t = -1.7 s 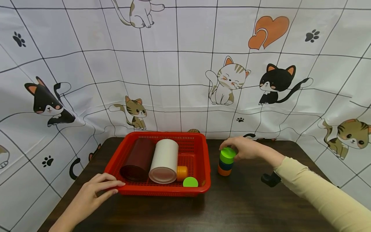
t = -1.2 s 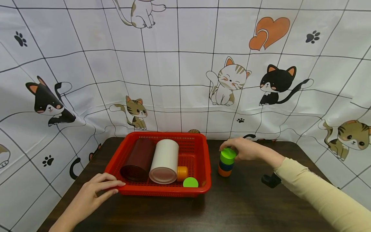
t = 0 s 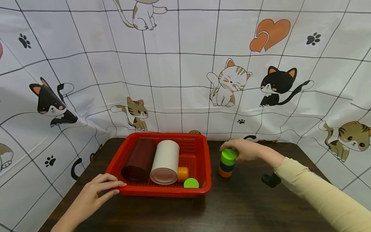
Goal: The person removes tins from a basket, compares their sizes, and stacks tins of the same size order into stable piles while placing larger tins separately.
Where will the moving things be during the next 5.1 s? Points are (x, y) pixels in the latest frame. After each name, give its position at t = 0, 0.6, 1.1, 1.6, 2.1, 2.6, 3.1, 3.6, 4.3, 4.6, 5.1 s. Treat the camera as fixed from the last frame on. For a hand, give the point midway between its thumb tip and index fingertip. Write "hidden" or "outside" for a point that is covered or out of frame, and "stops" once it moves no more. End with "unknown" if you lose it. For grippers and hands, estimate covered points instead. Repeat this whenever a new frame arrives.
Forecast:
small orange tin: (183, 174) (183, 174) (183, 174) (183, 174) (183, 174) (183, 174) (183, 173) (186, 169) (186, 169) (186, 165) (185, 162)
right hand: (225, 156) (206, 149) (189, 153) (183, 158) (180, 166) (181, 171) (184, 173) (183, 164) (184, 167) (184, 163) (184, 161)

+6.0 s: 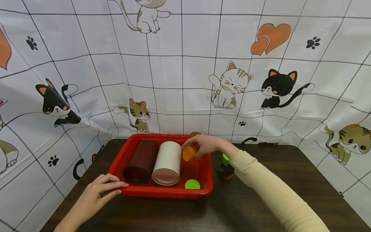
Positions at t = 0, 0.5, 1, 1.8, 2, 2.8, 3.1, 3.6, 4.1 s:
small orange tin: (190, 153) (197, 147) (210, 141) (227, 139) (229, 139) (231, 149) stops
right hand: (187, 153) (194, 147) (207, 141) (223, 137) (225, 138) (227, 148) stops

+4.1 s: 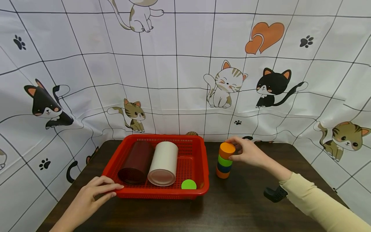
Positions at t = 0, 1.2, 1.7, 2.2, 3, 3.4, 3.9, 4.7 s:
right hand: (224, 150) (224, 149) (216, 141) (193, 147) (180, 168) (182, 176) (180, 185) (184, 190)

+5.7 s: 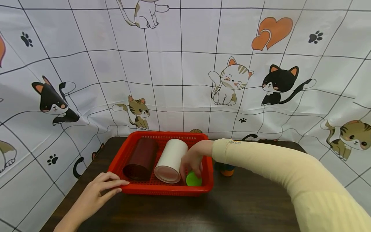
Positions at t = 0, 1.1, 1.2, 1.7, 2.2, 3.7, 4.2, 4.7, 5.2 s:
small green tin: (194, 179) (192, 169) (192, 166) (193, 161) (193, 157) (214, 135) (224, 131) (231, 132) (234, 133)
right hand: (190, 179) (188, 169) (188, 168) (189, 161) (188, 158) (208, 136) (218, 131) (225, 131) (228, 132)

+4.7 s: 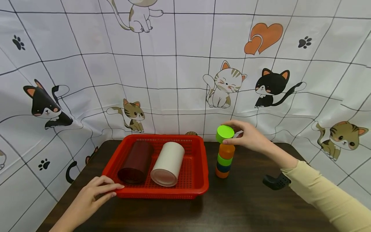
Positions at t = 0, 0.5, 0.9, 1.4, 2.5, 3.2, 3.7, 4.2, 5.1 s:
small green tin: (225, 134) (228, 135) (227, 136) (227, 140) (228, 142) stops
right hand: (219, 133) (223, 134) (223, 135) (224, 138) (226, 140) (226, 140) (226, 140) (225, 140) (223, 137)

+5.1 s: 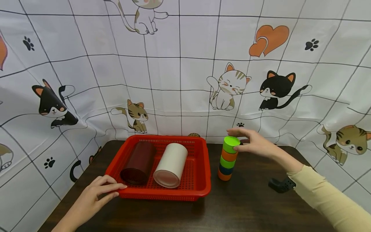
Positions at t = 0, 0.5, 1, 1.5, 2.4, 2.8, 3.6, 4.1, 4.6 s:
right hand: (226, 138) (212, 134) (186, 138) (168, 151) (164, 173) (162, 176) stops

